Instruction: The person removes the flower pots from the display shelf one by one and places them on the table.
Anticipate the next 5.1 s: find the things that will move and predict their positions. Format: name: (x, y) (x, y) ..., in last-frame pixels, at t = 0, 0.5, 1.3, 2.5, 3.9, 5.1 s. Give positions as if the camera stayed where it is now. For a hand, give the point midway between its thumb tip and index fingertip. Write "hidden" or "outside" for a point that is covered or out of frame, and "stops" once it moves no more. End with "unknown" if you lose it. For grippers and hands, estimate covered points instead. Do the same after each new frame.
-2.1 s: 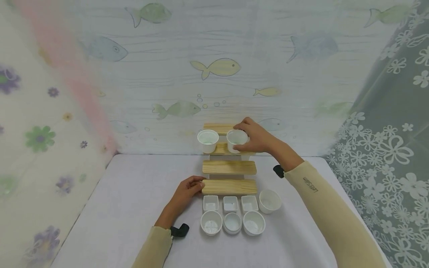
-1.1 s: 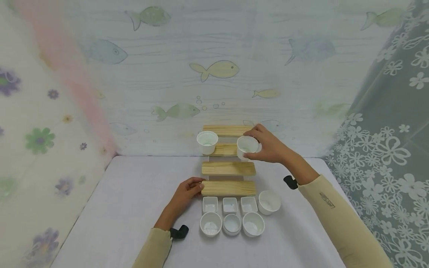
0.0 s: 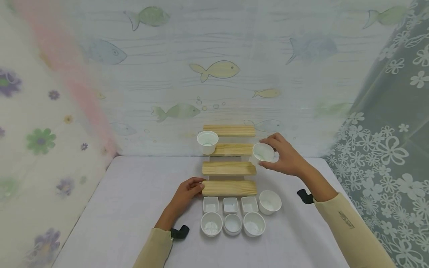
round white flower pot: (263, 155) (269, 161) (279, 170) (290, 187) (295, 202) (294, 204)
right hand: (258, 153) (263, 160) (273, 168) (285, 185) (288, 199) (287, 197)

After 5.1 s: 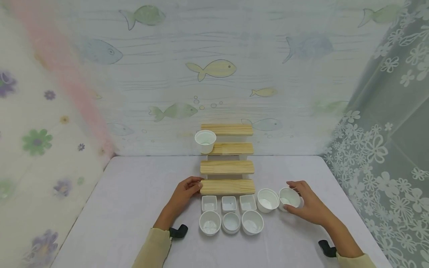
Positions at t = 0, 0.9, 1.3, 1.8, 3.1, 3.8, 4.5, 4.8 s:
right hand: (283, 194) (280, 174) (273, 167) (267, 158) (238, 144) (216, 138) (198, 136) (194, 137)

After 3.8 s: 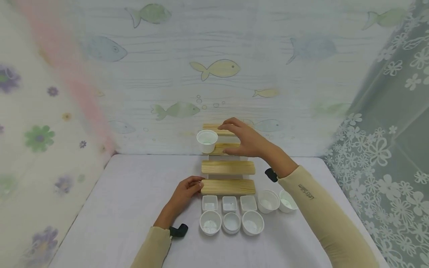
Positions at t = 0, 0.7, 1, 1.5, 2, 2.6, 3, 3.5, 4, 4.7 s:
round white flower pot: (207, 141) (207, 141) (207, 141) (205, 139) (208, 134) (215, 129) (220, 130) (228, 131) (237, 134) (248, 140)
left hand: (202, 182) (202, 182) (202, 182) (202, 181) (200, 175) (199, 168) stops
right hand: (219, 140) (201, 138) (196, 138) (196, 142) (199, 136) (207, 126) (212, 127) (219, 128) (228, 130) (239, 136)

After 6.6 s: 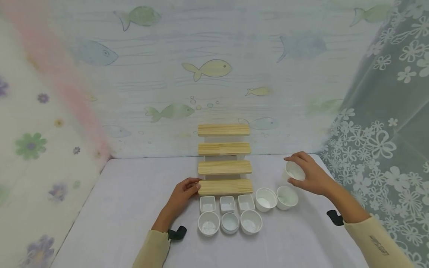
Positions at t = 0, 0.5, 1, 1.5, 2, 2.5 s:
round white flower pot: (294, 173) (300, 176) (303, 181) (303, 190) (303, 192) hidden
right hand: (284, 170) (291, 175) (295, 180) (295, 188) (295, 190) unknown

